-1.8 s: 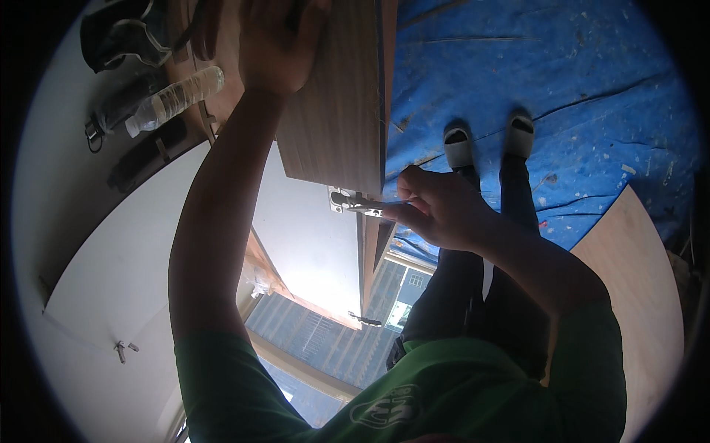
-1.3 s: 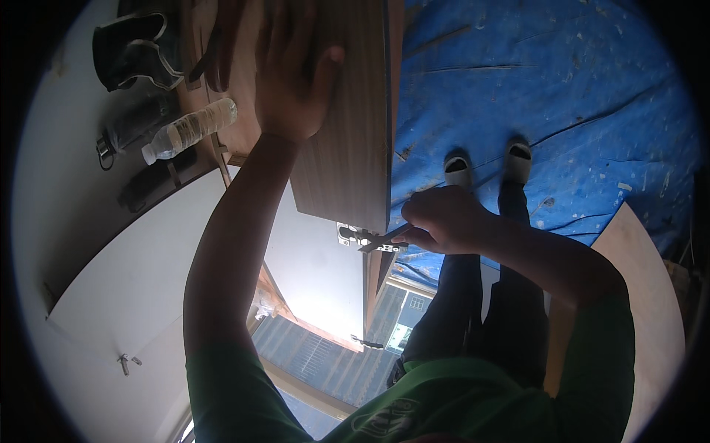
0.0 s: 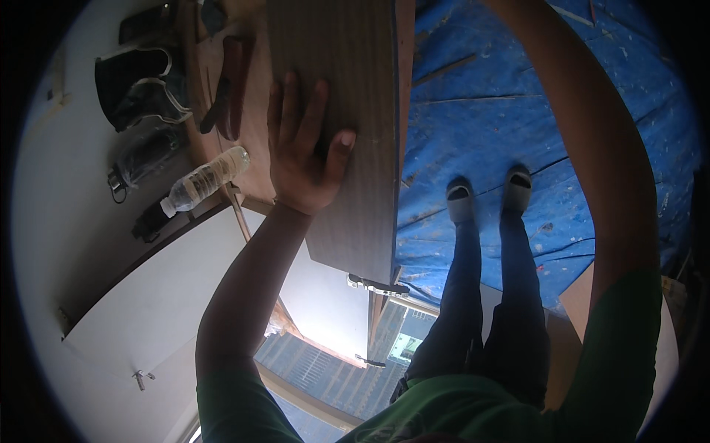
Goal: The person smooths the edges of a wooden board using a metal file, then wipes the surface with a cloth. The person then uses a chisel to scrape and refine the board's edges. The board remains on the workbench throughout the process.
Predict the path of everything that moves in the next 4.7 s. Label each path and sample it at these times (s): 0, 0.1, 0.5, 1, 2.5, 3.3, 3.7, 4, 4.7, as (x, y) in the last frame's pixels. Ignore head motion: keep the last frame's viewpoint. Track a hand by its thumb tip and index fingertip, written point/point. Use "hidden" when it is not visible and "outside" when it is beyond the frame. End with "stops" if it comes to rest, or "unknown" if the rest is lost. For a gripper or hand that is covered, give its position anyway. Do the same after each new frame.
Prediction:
flat metal file: hidden hidden (447, 60) (431, 35) outside (452, 39) (439, 231) (457, 167) (447, 190)
right hand: outside outside (430, 74)/(425, 59) (414, 44)/(401, 32) (441, 11)/(436, 13) (434, 51)/(429, 45) (424, 247)/(412, 242) (436, 170)/(434, 159) (431, 192)/(426, 190)

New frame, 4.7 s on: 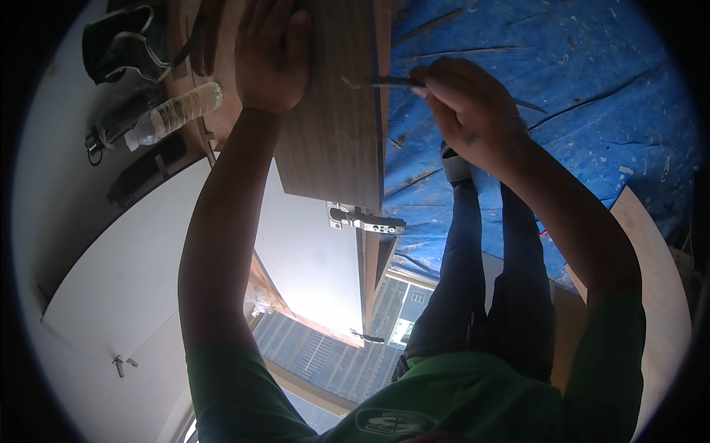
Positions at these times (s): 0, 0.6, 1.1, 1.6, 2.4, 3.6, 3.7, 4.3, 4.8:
flat metal file: (442, 86) (456, 196) (425, 93) (517, 150) (547, 178) outside outside outside (412, 38)
left hand: (300, 14)/outside (305, 13)/outside (302, 11)/outside (362, 73)/(344, 14) (398, 45)/outside unknown
right hand: (423, 91)/(416, 85) (431, 213)/(422, 206) (404, 97)/(397, 91) (491, 137)/(490, 146) (537, 134)/(526, 149) outside outside outside (379, 59)/(404, 42)

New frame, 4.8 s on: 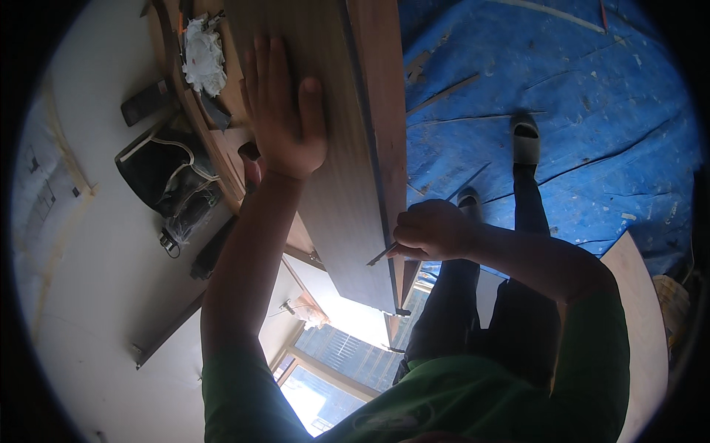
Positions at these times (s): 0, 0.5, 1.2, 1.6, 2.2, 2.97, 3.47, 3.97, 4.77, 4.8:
flat metal file: (415, 234) (410, 33) (421, 218) (412, 63) (442, 6) (449, 147) (440, 211) (420, 175) (451, 55) (451, 66)
left hand: (314, 81)/(276, 39) (315, 84)/(277, 42) (317, 87)/(279, 45) (318, 90)/(282, 49) (323, 90)/(285, 51) (335, 89)/(303, 52) outside outside outside outside
right hand: (392, 259)/(409, 242) (360, 25)/(393, 29) (398, 239)/(413, 222) (367, 81)/(406, 70) outside/(391, 5) (387, 127)/(411, 127) (400, 224)/(424, 208) (383, 196)/(401, 179) outside/(418, 45) (412, 23)/(417, 62)

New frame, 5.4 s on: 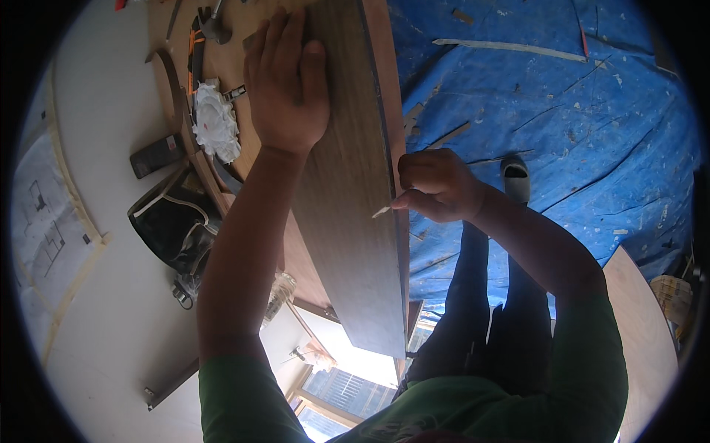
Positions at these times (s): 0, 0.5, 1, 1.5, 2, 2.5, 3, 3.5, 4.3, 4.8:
flat metal file: (427, 192) (432, 217) (451, 111) (427, 197) (435, 147) (421, 103) (428, 4) (431, 164) (460, 42) (418, 10)
right hand: (392, 209)/(412, 196) (399, 239)/(420, 221) (402, 131)/(438, 135) (395, 216)/(420, 204) (392, 163)/(423, 152) (379, 117)/(408, 113) outside/(413, 12) (393, 194)/(428, 172) (419, 14)/(422, 23) (382, 10)/(381, 12)

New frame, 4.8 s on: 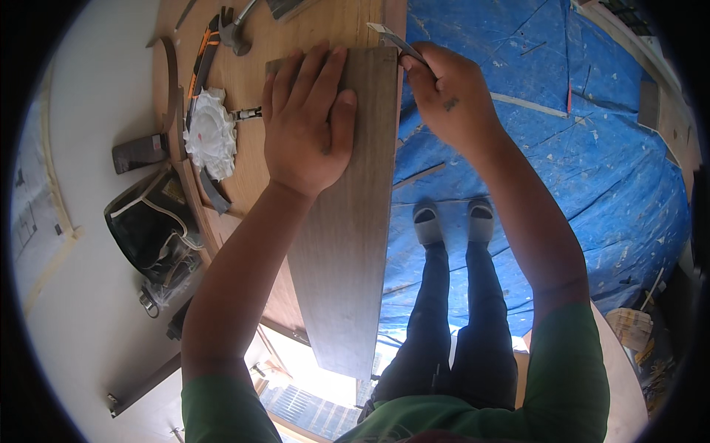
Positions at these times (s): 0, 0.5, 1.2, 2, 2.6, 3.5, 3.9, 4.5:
flat metal file: (440, 73) (436, 73) (448, 81) (430, 177) (446, 82) (472, 197) (451, 88) (422, 257)
right hand: (408, 66)/(405, 67) (407, 64)/(402, 62) (410, 66)/(405, 64) (402, 180)/(395, 170) (419, 80)/(413, 75) (423, 221)/(409, 201) (417, 80)/(416, 83) (399, 268)/(391, 263)

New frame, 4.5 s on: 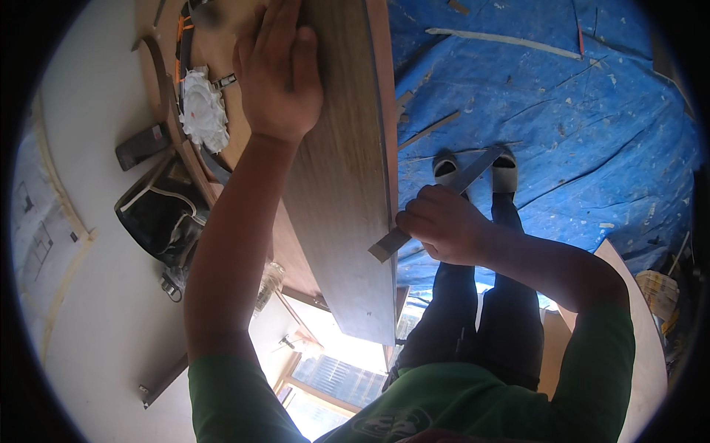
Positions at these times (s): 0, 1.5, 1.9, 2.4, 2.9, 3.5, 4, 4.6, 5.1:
flat metal file: (435, 204) (436, 243) (491, 144) (429, 154) (437, 123) (493, 247) (487, 327) (460, 297) (439, 275)
left hand: (304, 30)/outside (309, 19)/outside (401, 166)/(406, 118) (365, 259)/(340, 217) (363, 256)/(340, 216) (402, 235)/(391, 197) (454, 289)/(459, 278) (362, 289)/(333, 273) (358, 287)/(326, 267)
right hand: (411, 218)/(400, 212) (417, 265)/(405, 266) (469, 115)/(461, 112) (403, 148)/(392, 140) (417, 126)/(403, 118) (473, 238)/(470, 235) (470, 316)/(467, 315) (405, 118)/(407, 124) (425, 271)/(421, 271)

